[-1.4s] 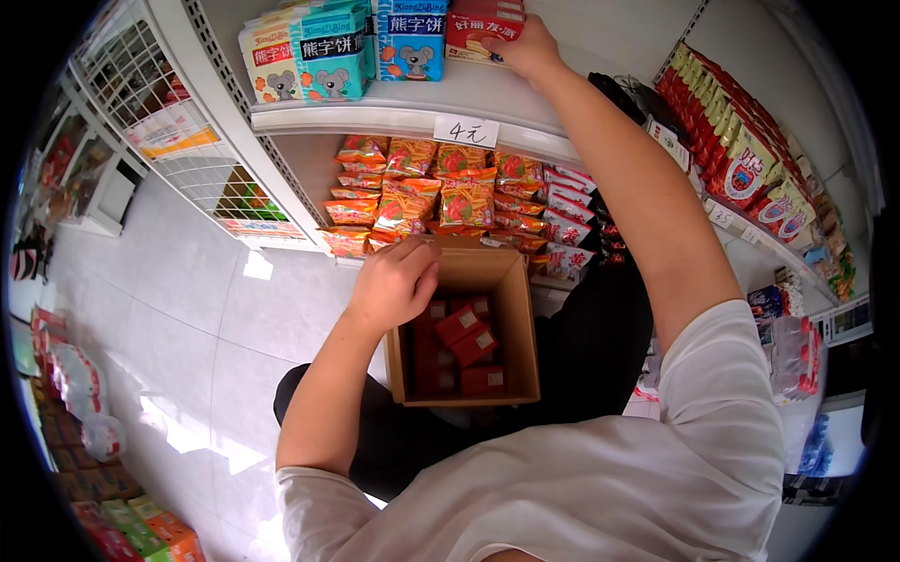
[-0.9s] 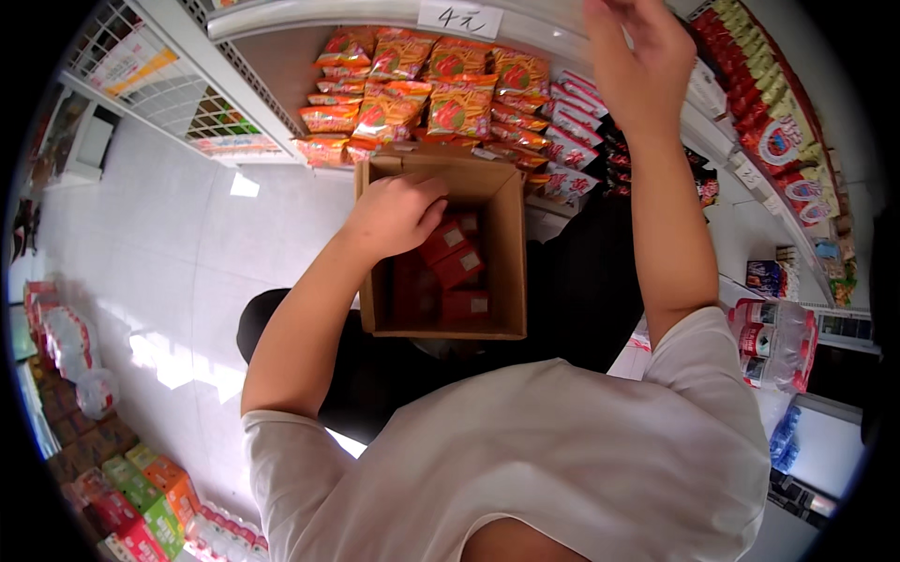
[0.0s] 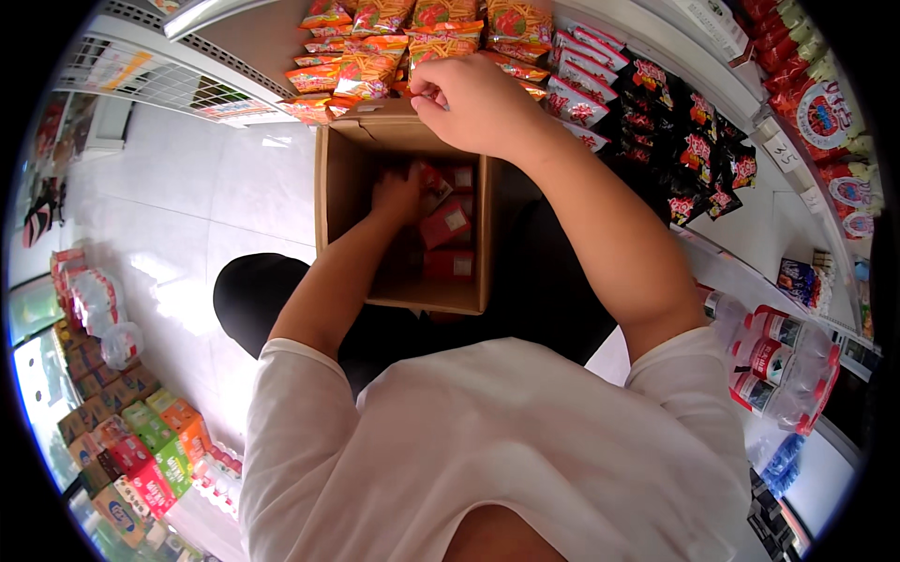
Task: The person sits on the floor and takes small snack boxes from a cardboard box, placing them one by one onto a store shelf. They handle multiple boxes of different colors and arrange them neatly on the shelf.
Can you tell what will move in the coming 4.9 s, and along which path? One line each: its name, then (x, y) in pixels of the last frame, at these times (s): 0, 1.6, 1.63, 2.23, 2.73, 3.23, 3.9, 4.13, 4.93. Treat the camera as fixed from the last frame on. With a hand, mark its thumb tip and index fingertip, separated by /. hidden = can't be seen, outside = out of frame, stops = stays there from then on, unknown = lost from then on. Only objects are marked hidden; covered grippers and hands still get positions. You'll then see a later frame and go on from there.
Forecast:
red Choco Pie box: (432, 188) hidden hidden outside outside outside hidden hidden outside
red Choco Pie box: (444, 223) (444, 223) (444, 223) (444, 223) (444, 223) (444, 223) (454, 218) (452, 211) (354, 148)
left hand: (427, 199)/(419, 164) (230, 193)/(219, 158) (235, 190)/(232, 159) (259, 186)/(261, 174) (313, 169)/(318, 156) (379, 156)/(385, 147) (438, 259)/(459, 215) (439, 244)/(460, 200) (276, 175)/(269, 112)

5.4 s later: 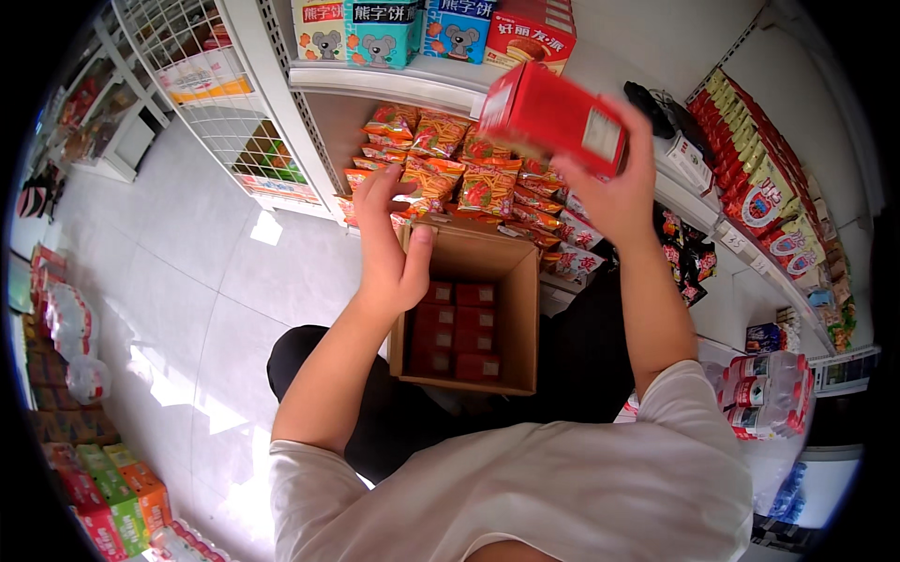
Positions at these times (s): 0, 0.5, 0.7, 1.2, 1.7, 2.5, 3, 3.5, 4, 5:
red Choco Pie box: (553, 119) (531, 59) stops
red Choco Pie box: (478, 367) (478, 367) (478, 367) (478, 367) (483, 365) (464, 354) (481, 271) (479, 243) (633, 66) (592, 25)
left hand: (427, 227)/(395, 167) (423, 224)/(427, 186) (433, 227)/(439, 193) (478, 243)/(483, 228) (502, 358)/(504, 349) (491, 352)/(501, 326) (499, 250)/(493, 221) (472, 216)/(471, 183) (482, 241)/(489, 218) (471, 236)/(481, 221)
right hand: (556, 158)/(599, 99) (539, 71)/(575, 34) (530, 69)/(570, 34) (571, 83)/(590, 55) (550, 216)/(549, 211) (540, 218)/(539, 215) (543, 229)/(527, 185) (520, 253)/(511, 195) (646, 81)/(647, 74) (596, 15)/(613, 12)

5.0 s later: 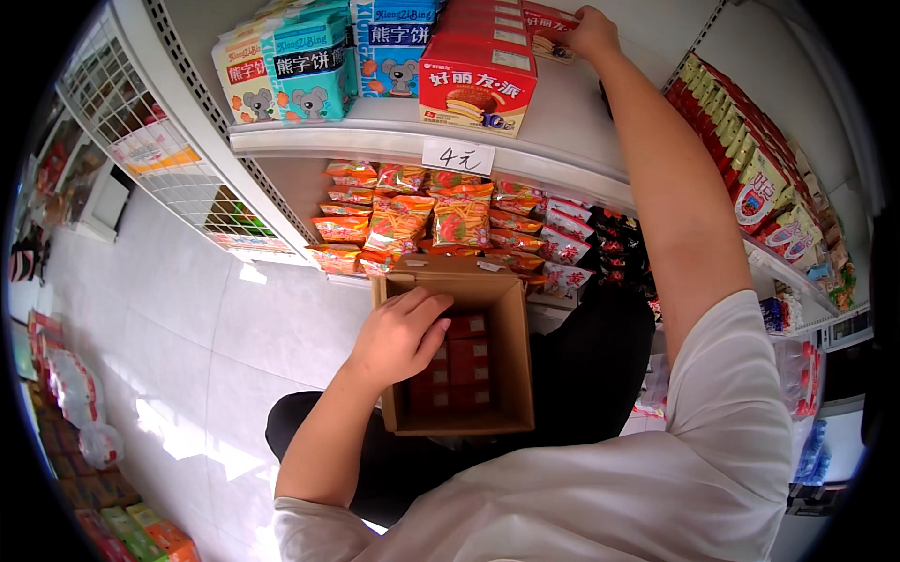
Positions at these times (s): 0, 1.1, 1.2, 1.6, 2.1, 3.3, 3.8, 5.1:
red Choco Pie box: (550, 32) hidden hidden hidden hidden (573, 50) (573, 50) hidden
red Choco Pie box: (468, 350) (468, 350) (468, 350) (470, 351) (471, 346) (496, 286) (597, 33) (552, 42)
left hand: (439, 321)/(447, 304) (468, 366)/(464, 359) (482, 358)/(479, 352) (495, 350)/(491, 332) (495, 342)/(493, 330) (459, 344)/(451, 299) (444, 348)/(452, 323) (460, 332)/(469, 317)
right hand: (552, 22)/(571, 15) (519, 268)/(521, 260) (521, 270)/(522, 261) (529, 274)/(526, 263) (525, 273)/(523, 261) (534, 315)/(532, 265) (613, 55)/(636, 25) (575, 59)/(582, 23)

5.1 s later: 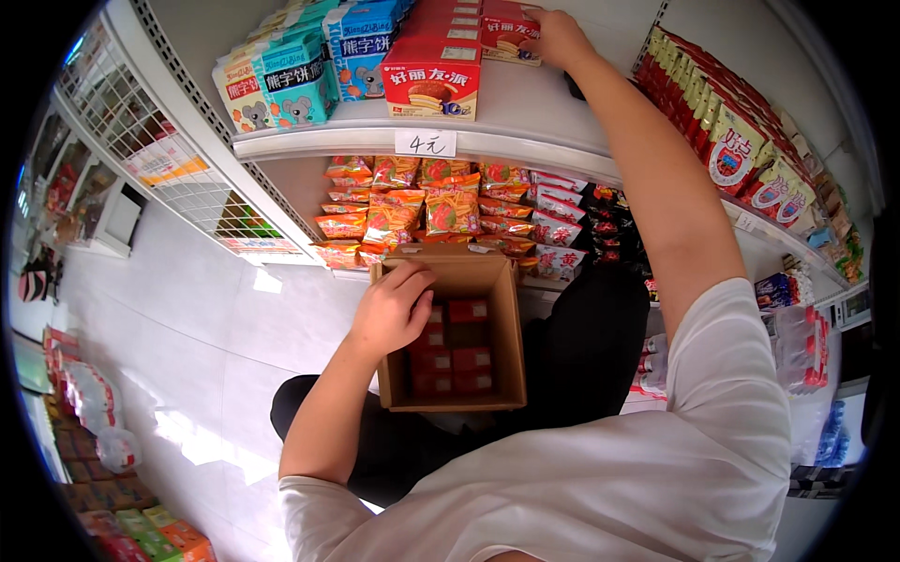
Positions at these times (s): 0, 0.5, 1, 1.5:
left hand: (426, 294)/(433, 278) (450, 312)/(452, 303) (480, 309)/(481, 295) (475, 308)/(473, 298)
right hand: (525, 47)/(529, 13) (547, 90)/(546, 66) (484, 222)/(484, 221) (476, 220)/(478, 218)

